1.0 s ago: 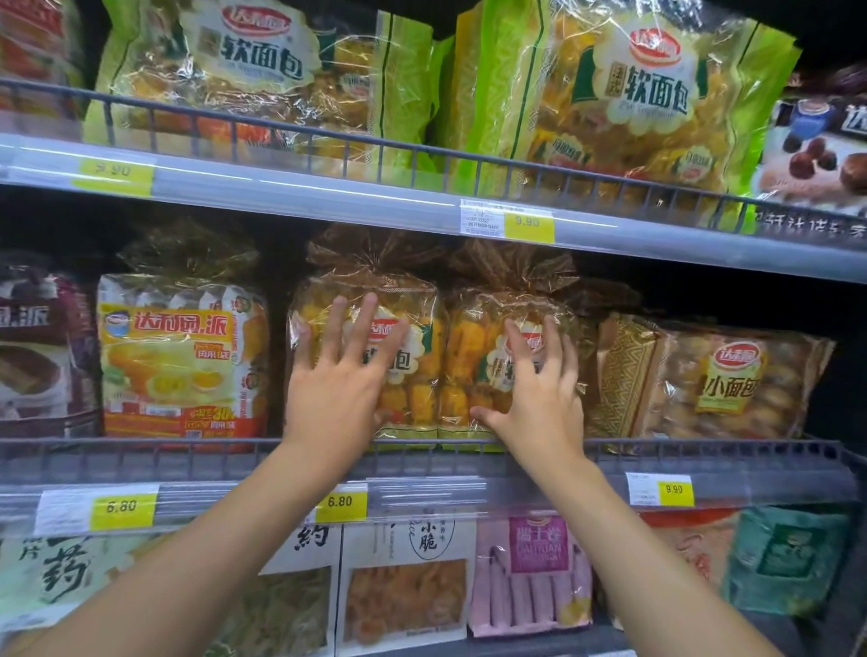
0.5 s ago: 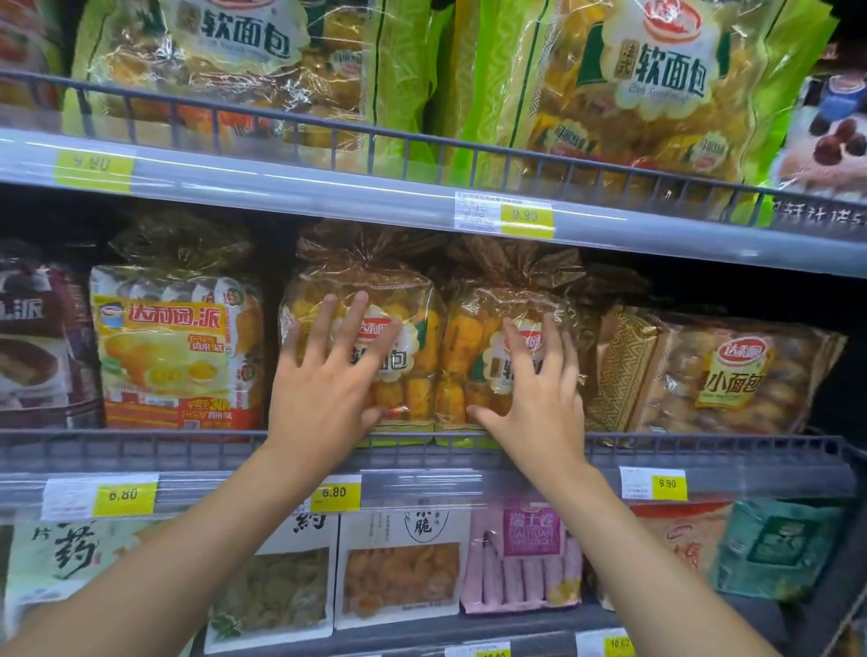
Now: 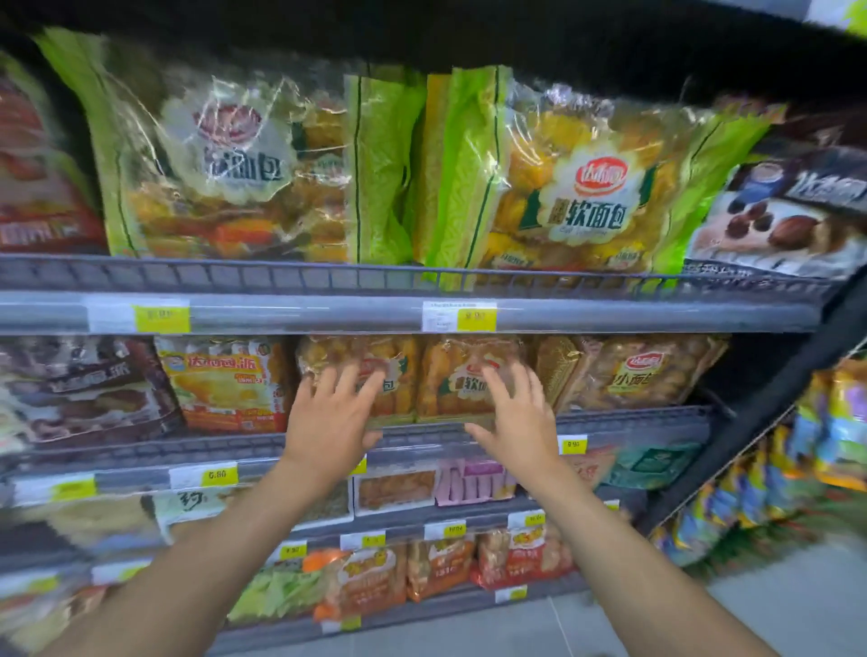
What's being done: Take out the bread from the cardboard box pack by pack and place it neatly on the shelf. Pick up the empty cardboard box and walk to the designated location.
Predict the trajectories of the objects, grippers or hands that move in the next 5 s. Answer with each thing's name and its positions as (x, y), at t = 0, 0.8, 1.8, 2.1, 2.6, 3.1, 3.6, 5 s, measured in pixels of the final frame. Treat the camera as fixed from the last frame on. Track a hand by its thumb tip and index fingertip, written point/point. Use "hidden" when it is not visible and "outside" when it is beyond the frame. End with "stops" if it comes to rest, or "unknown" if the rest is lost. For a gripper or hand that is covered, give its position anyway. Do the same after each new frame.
left hand: (374, 444)/(367, 374) (667, 594)/(691, 494) outside outside outside outside/(778, 650) (642, 581)/(717, 493) unknown
right hand: (467, 419)/(485, 366) outside outside outside outside outside outside unknown

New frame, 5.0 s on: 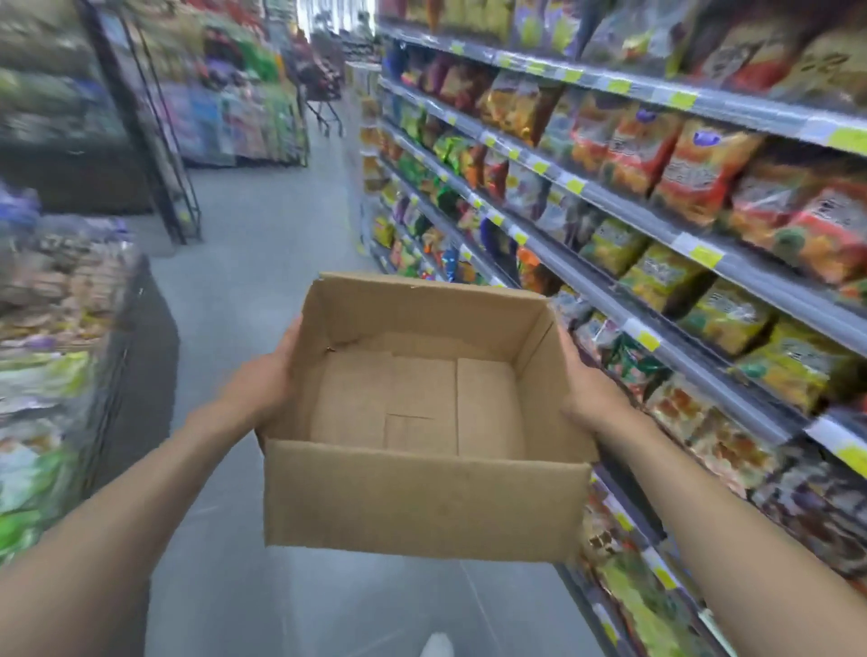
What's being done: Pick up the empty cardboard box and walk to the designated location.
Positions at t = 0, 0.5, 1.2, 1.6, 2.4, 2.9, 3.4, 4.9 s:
open brown cardboard box: (428, 413) (349, 301) (275, 214) (287, 185) (257, 142) (256, 124) (245, 119) (308, 147)
left hand: (285, 373)/(297, 308) (225, 294)/(216, 232) (188, 202)/(185, 164) (218, 174)/(213, 147) (203, 135)/(200, 114) (209, 116)/(207, 95) (201, 108)/(201, 91) (303, 144)/(313, 136)
right hand: (572, 400)/(561, 318) (449, 261)/(426, 207) (353, 192)/(335, 158) (347, 168)/(331, 139) (304, 130)/(292, 109) (298, 117)/(288, 100) (283, 116)/(275, 99) (321, 155)/(330, 150)

